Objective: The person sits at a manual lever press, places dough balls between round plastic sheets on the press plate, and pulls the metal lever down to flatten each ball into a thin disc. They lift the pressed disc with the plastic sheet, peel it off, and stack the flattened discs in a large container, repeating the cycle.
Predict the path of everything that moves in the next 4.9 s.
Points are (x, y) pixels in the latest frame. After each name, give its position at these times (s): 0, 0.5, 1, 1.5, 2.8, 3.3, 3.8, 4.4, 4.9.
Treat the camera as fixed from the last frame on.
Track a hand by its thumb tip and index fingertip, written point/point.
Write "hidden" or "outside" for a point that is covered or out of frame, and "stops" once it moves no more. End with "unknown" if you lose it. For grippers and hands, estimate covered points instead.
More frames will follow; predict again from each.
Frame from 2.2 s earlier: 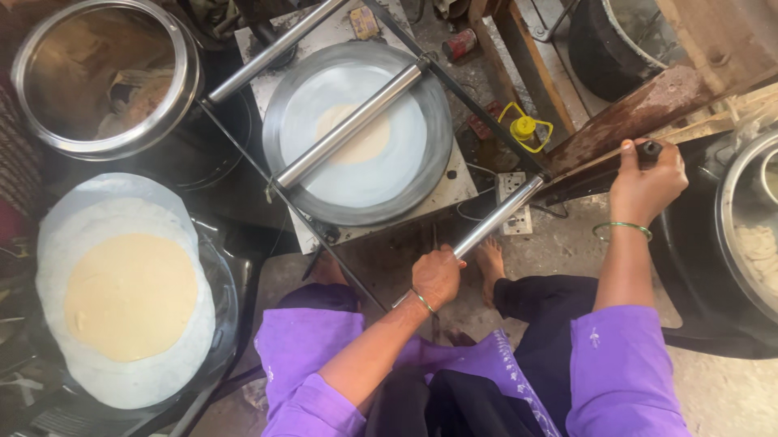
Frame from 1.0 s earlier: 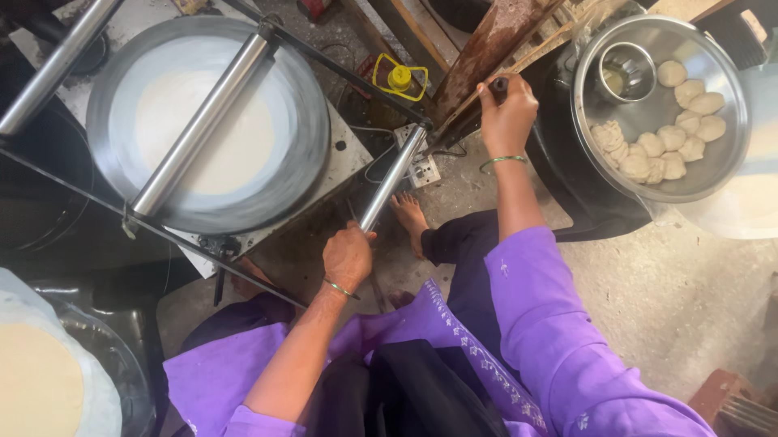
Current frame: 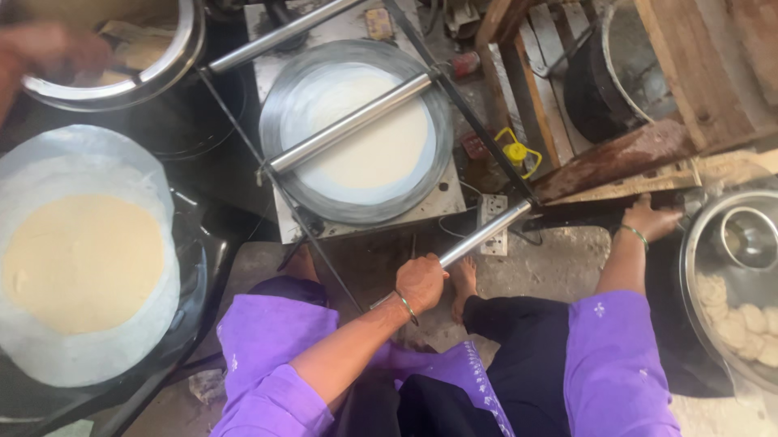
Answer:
steel roller lever frame: (351, 123) (352, 119) (355, 117) (354, 108) (342, 109) stops
round translucent plastic sheet: (362, 134) (362, 134) (362, 134) (362, 134) (362, 134) (340, 120) (341, 119) (367, 162) (361, 151)
plastic sheet with flattened dough disc: (367, 134) (367, 134) (367, 134) (367, 134) (367, 134) (345, 117) (349, 116) (372, 160) (391, 158)
left hand: (447, 274)/(431, 270) (444, 253)/(424, 249) (299, 246)/(287, 240) (293, 245)/(280, 240) (356, 187)/(345, 175) (370, 172)/(361, 162) (367, 168)/(358, 161) (421, 201)/(412, 181) (385, 161)/(387, 166)
right hand: (647, 183)/(681, 185) (551, 203)/(543, 207) (439, 230)/(441, 235) (451, 224)/(449, 225) (492, 172)/(509, 163) (424, 126)/(441, 132) (425, 97)/(421, 100) (452, 169)/(450, 173) (451, 166)/(444, 170)

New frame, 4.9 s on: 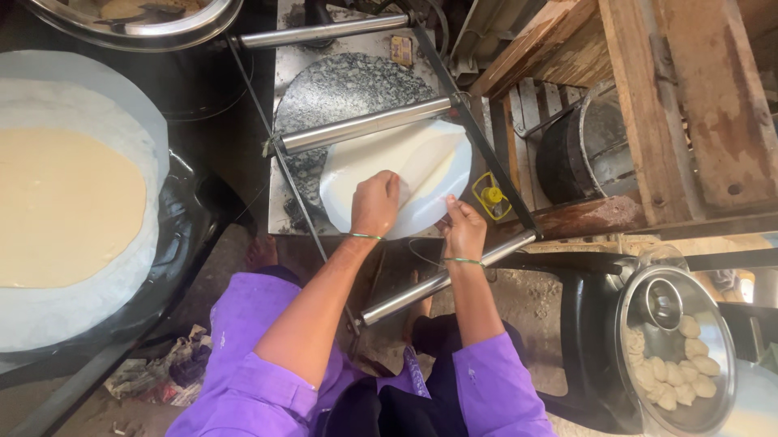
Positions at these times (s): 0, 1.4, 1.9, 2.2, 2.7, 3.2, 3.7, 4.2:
round translucent plastic sheet: (387, 164) (363, 201) (358, 183) (365, 200) (365, 133) (411, 187) (384, 156) (367, 141)
plastic sheet with flattened dough disc: (401, 177) (375, 54) (4, 166) (16, 207) stops
left hand: (397, 178)/(396, 184) (320, 159)/(325, 156) (321, 152)/(325, 152) (330, 141)/(334, 141) (328, 131)/(333, 122) (336, 181)/(340, 188) (331, 174)/(321, 160) (359, 187)/(334, 169)
right hand: (451, 197)/(442, 199) outside (140, 113)/(144, 116) (379, 140)/(384, 133) (423, 182)/(393, 213) (465, 225)/(463, 211) (427, 192)/(426, 178) (400, 173)/(402, 173)

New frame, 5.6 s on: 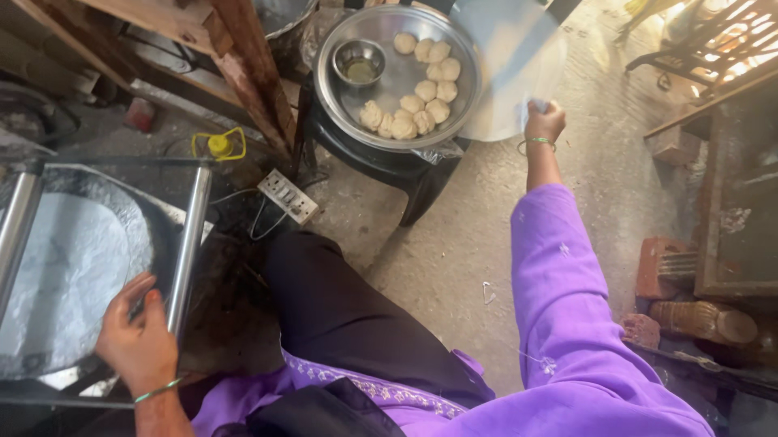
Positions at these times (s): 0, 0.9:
round plastic sheet with small dough patch: (508, 63) (387, 120)
left hand: (154, 293)/(149, 281) (408, 175)/(399, 157)
right hand: (529, 89)/(539, 97) (426, 177)/(427, 165)

